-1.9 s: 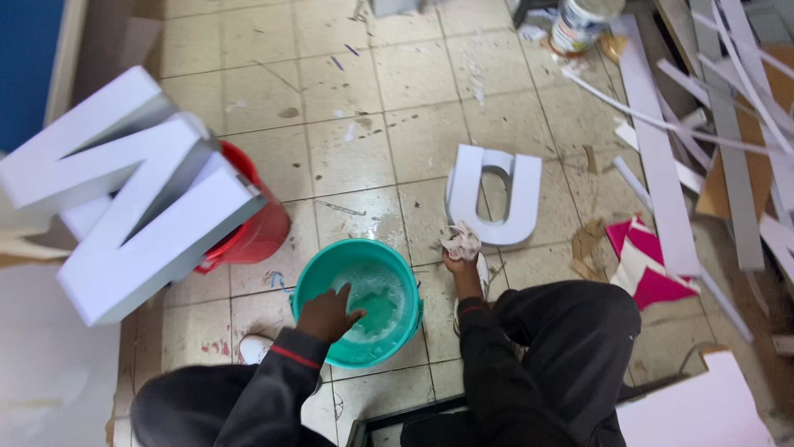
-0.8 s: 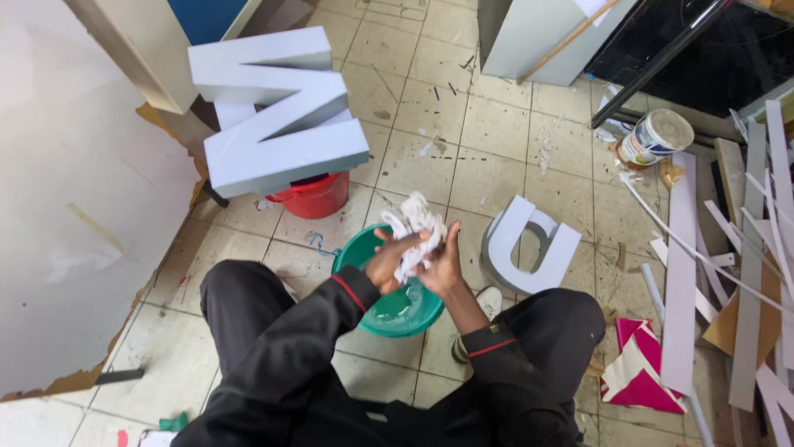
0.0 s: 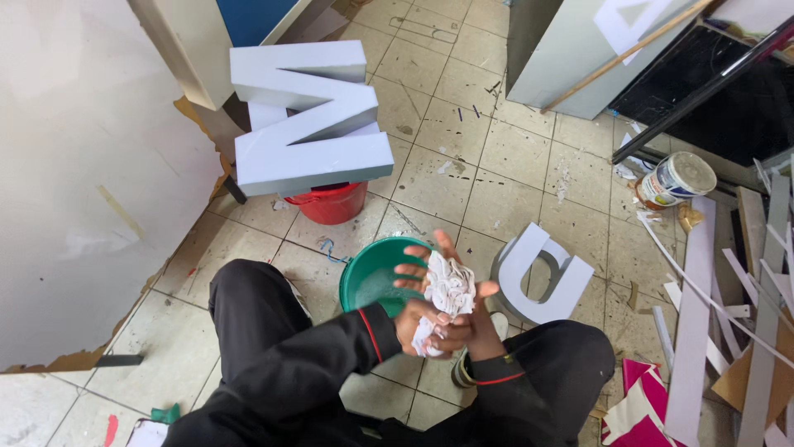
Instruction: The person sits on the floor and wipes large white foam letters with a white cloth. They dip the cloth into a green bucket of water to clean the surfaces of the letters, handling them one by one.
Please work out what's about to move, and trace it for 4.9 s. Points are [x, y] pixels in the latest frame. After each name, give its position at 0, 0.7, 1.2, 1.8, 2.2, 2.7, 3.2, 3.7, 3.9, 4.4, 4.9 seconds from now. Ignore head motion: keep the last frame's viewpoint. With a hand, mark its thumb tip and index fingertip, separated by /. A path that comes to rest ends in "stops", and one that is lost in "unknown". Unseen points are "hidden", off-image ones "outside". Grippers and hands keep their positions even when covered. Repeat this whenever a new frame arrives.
white cleaning cloth: [447, 293] [472, 321] [424, 318] [427, 293] [436, 273] [449, 295] [456, 312] [434, 291] [428, 285] [430, 266] [424, 246]
left hand: [452, 329]/[461, 327] [475, 352]/[457, 359] [452, 323]/[432, 323] [446, 304]/[433, 312] [452, 298]/[439, 298] [463, 291]/[470, 322] [474, 342]/[453, 341] [452, 302]/[447, 307] [447, 308]/[434, 313] [447, 292]/[418, 257] [419, 231]/[425, 226]
right hand: [493, 290]/[435, 233] [535, 304]/[499, 324] [426, 246]/[438, 290] [436, 248]/[427, 277] [442, 245]/[431, 253] [508, 273]/[451, 230] [450, 296]/[454, 306] [433, 247]/[432, 280] [439, 245]/[430, 273] [417, 255]/[437, 253] [451, 244]/[458, 227]

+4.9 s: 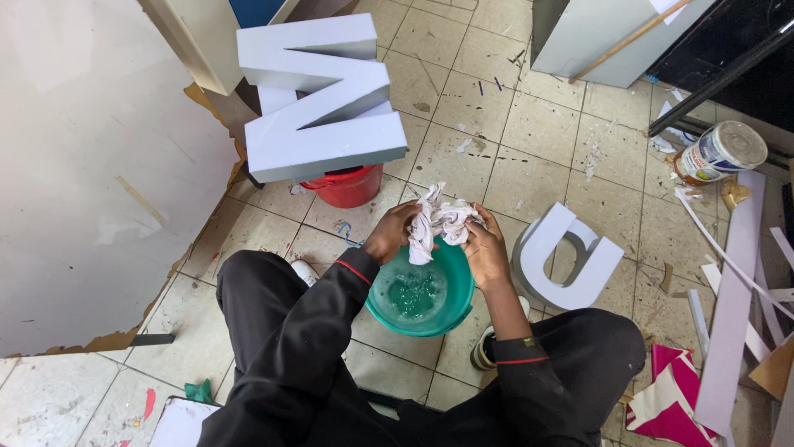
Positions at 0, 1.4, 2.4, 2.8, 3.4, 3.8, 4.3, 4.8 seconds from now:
white cleaning cloth: [438, 223] [442, 224] [430, 269] [473, 241] [449, 245] [444, 232] [435, 244] [419, 156]
left hand: [431, 208]/[438, 203] [410, 183]/[427, 203] [429, 203]/[420, 232] [439, 217]/[437, 257] [442, 218]/[441, 226] [440, 218]/[423, 210] [443, 219]/[420, 218] [319, 135]/[325, 157]
right hand: [466, 221]/[473, 203] [482, 223]/[477, 219] [423, 237]/[412, 239] [489, 212]/[471, 212] [472, 211]/[459, 211] [480, 210]/[453, 216] [427, 215]/[422, 216] [422, 110]/[406, 127]

